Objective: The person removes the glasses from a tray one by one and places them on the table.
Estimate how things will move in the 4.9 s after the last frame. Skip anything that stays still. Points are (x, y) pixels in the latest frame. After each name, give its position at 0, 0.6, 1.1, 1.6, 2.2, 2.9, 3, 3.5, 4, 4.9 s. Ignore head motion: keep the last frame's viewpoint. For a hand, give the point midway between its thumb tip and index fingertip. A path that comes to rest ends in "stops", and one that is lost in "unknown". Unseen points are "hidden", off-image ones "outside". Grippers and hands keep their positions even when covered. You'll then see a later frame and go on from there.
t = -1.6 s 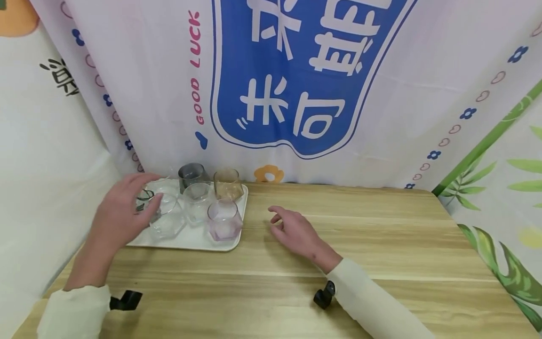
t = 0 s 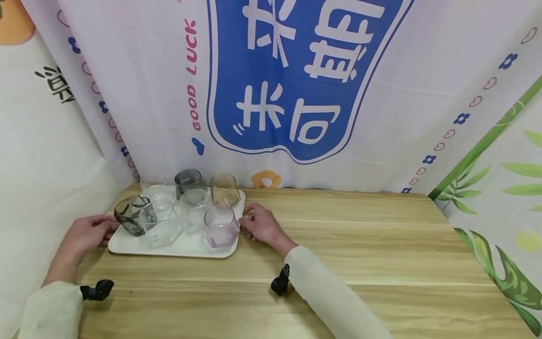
white rectangular tray: (180, 227) (180, 226) (180, 226) (205, 224) (238, 222) (244, 222) stops
pink glass: (221, 228) (220, 227) (222, 227) (247, 227) (282, 224) (288, 223) stops
amber glass: (225, 191) (225, 191) (226, 191) (248, 190) (277, 189) (283, 189) stops
clear faceted glass: (194, 210) (194, 210) (195, 210) (220, 209) (254, 209) (260, 208) stops
clear gold-rimmed glass: (162, 224) (161, 223) (162, 223) (190, 222) (224, 220) (230, 220) stops
left hand: (108, 221) (110, 224) (112, 223) (140, 223) (176, 222) (183, 221) stops
right hand: (234, 216) (232, 217) (234, 217) (256, 216) (286, 214) (293, 212) (295, 209) (290, 206) (279, 217) (277, 218)

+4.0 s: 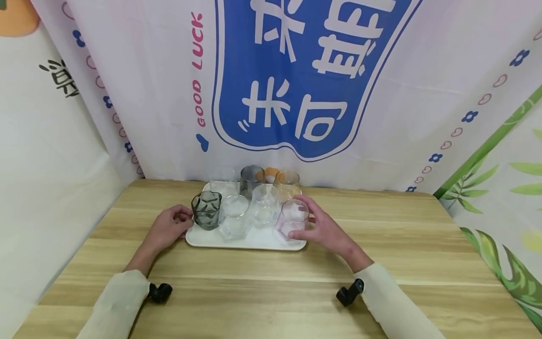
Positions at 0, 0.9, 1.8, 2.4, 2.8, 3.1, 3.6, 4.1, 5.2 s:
pink glass: (292, 220) (294, 219) (332, 208) (382, 201) (410, 197) (424, 203) (425, 204) (425, 205) (419, 206)
right hand: (285, 215) (282, 216) (322, 203) (374, 192) (401, 188) (421, 192) (424, 195) (426, 189) (343, 180)

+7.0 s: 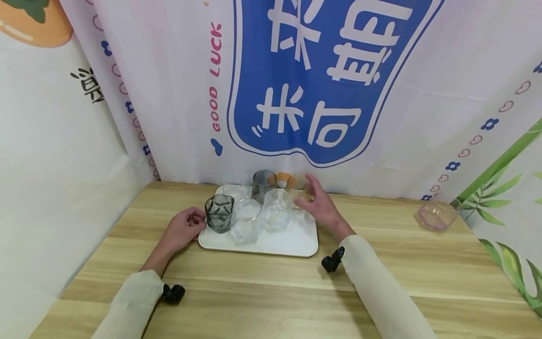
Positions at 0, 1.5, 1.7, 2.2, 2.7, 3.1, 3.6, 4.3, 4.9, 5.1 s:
amber glass: (300, 191) (334, 191) (346, 193) (372, 199) (394, 204) (405, 208) (406, 209) stops
right hand: (292, 186) (328, 184) (339, 186) (366, 190) (389, 194) (400, 199) (403, 200) (402, 202) (404, 198) (399, 198)

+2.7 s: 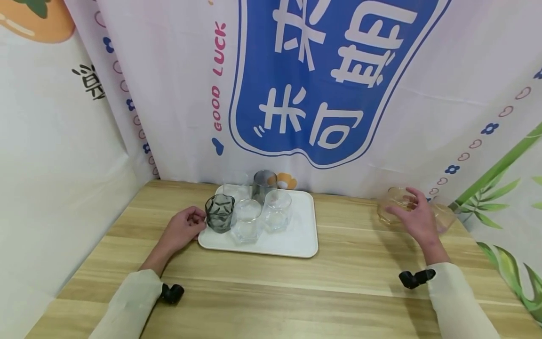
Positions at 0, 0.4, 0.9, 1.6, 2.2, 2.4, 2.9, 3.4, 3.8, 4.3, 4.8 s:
amber glass: (395, 206) (405, 210) stops
right hand: (389, 196) (400, 201) (403, 202) (401, 204) (404, 201) (399, 200) (346, 206) (306, 209) (286, 205) (272, 201) (269, 200)

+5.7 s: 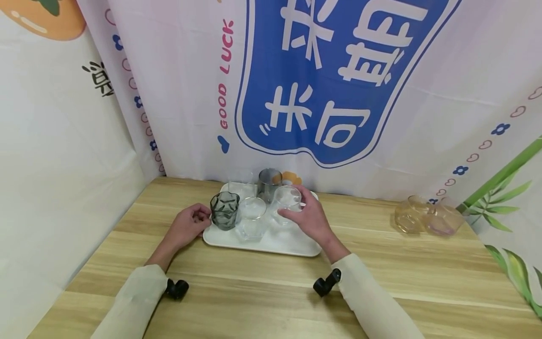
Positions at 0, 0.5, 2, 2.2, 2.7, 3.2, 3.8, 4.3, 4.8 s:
clear faceted glass: (286, 206) (303, 205) (376, 208) (382, 209) stops
right hand: (278, 198) (296, 196) (371, 198) (376, 199) (377, 200) (378, 200) (377, 198) (366, 197) (323, 205)

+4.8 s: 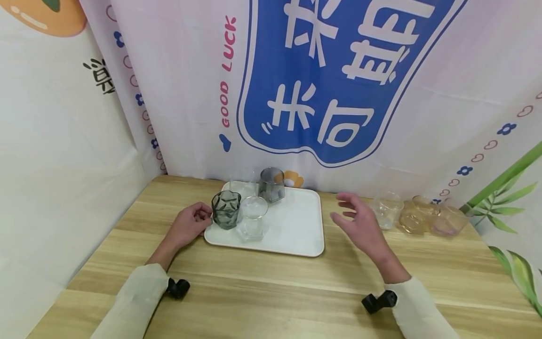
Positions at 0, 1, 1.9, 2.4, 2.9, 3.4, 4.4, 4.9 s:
clear gold-rimmed glass: (252, 218) (252, 218) (253, 217) (254, 217) (264, 214) (290, 208) (337, 204) (347, 207)
right hand: (326, 205) (265, 210) (245, 207) (245, 208) (255, 203) (281, 200) (330, 195) (342, 197)

